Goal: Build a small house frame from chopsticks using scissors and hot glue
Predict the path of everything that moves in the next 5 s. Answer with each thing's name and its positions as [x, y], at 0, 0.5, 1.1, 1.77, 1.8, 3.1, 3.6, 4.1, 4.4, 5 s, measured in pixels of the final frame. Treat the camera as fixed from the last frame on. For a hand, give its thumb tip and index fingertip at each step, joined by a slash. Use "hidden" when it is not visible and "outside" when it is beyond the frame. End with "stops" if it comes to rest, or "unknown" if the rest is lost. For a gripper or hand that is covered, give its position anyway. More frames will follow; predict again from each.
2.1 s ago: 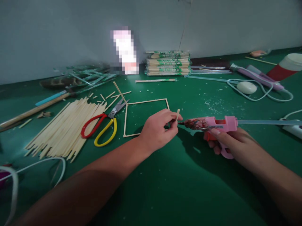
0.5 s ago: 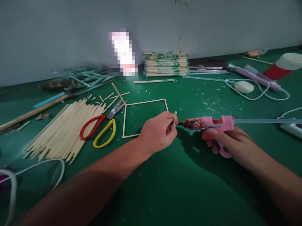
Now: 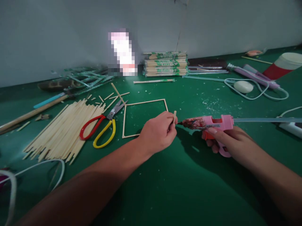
pink hot glue gun: [213, 125] [213, 125] [213, 124] [217, 118] [217, 118] [217, 121] stops
left hand: [171, 126]/[176, 127] [172, 125]/[176, 126] [172, 126]/[177, 127] [171, 124]/[175, 126] [171, 125]/[176, 126] [172, 125]/[178, 127] [172, 126]/[177, 127] [172, 125]/[176, 126] [172, 125]/[172, 127] [159, 129]/[161, 131]
right hand: [205, 128]/[205, 141] [205, 128]/[205, 141] [201, 132]/[211, 144] [211, 122]/[225, 138] [211, 122]/[224, 138] unknown

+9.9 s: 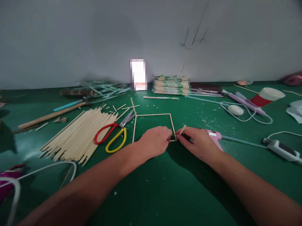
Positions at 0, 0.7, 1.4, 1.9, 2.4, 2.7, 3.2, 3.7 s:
right hand: [180, 135]/[176, 137] [179, 136]/[177, 138] [180, 136]/[177, 139] [181, 135]/[176, 135] [193, 131]/[188, 122] [192, 131]/[183, 126] [193, 132]/[186, 121] [195, 132]/[186, 126]

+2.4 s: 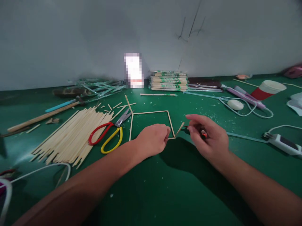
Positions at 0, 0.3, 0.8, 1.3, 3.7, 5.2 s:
left hand: [164, 139]/[165, 141] [163, 140]/[166, 141] [163, 140]/[166, 141] [164, 139]/[165, 140] [165, 138]/[164, 140] [74, 160]/[77, 164]
right hand: [191, 129]/[185, 119] [190, 129]/[180, 123] [191, 129]/[183, 119] [193, 129]/[183, 123] unknown

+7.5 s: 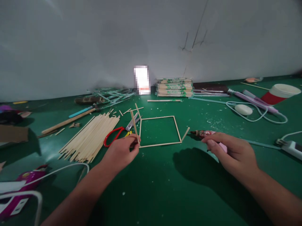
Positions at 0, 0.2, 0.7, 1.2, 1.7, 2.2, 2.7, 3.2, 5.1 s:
pink hot glue gun: [209, 136] [209, 136] [209, 136] [209, 136] [209, 136] [209, 136] [209, 136] [217, 139] [163, 146]
wooden chopstick: [135, 127] [133, 129] [158, 137] [164, 133] [165, 135] [164, 136] [164, 136] [126, 133] [105, 125]
left hand: [139, 146]/[141, 144] [139, 146]/[142, 145] [142, 147]/[146, 145] [143, 146]/[147, 143] [144, 146]/[147, 144] [144, 146]/[147, 143] [143, 146]/[146, 144] [138, 145]/[140, 145] [132, 137]/[134, 138]
right hand: [209, 142]/[204, 142] [209, 142]/[204, 142] [201, 132]/[194, 128] [193, 131]/[188, 126] [191, 131]/[187, 128] [190, 130]/[187, 129] [192, 129]/[188, 124] [214, 148]/[225, 151] [160, 153]/[161, 161]

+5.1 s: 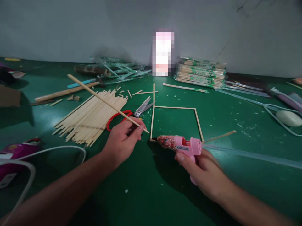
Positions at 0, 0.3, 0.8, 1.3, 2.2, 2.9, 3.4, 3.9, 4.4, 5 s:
wooden chopstick: [109, 104] [118, 103] [125, 103] [120, 104] [142, 100] [142, 101] [140, 100] [137, 102] [144, 104] [144, 106]
left hand: [144, 127]/[145, 127] [145, 130]/[145, 126] [145, 131]/[145, 127] [143, 130]/[146, 128] [147, 133]/[148, 128] [147, 133]/[148, 129] [147, 133]/[148, 129] [148, 134]/[149, 130] [149, 136]/[150, 132] [150, 136]/[151, 134]

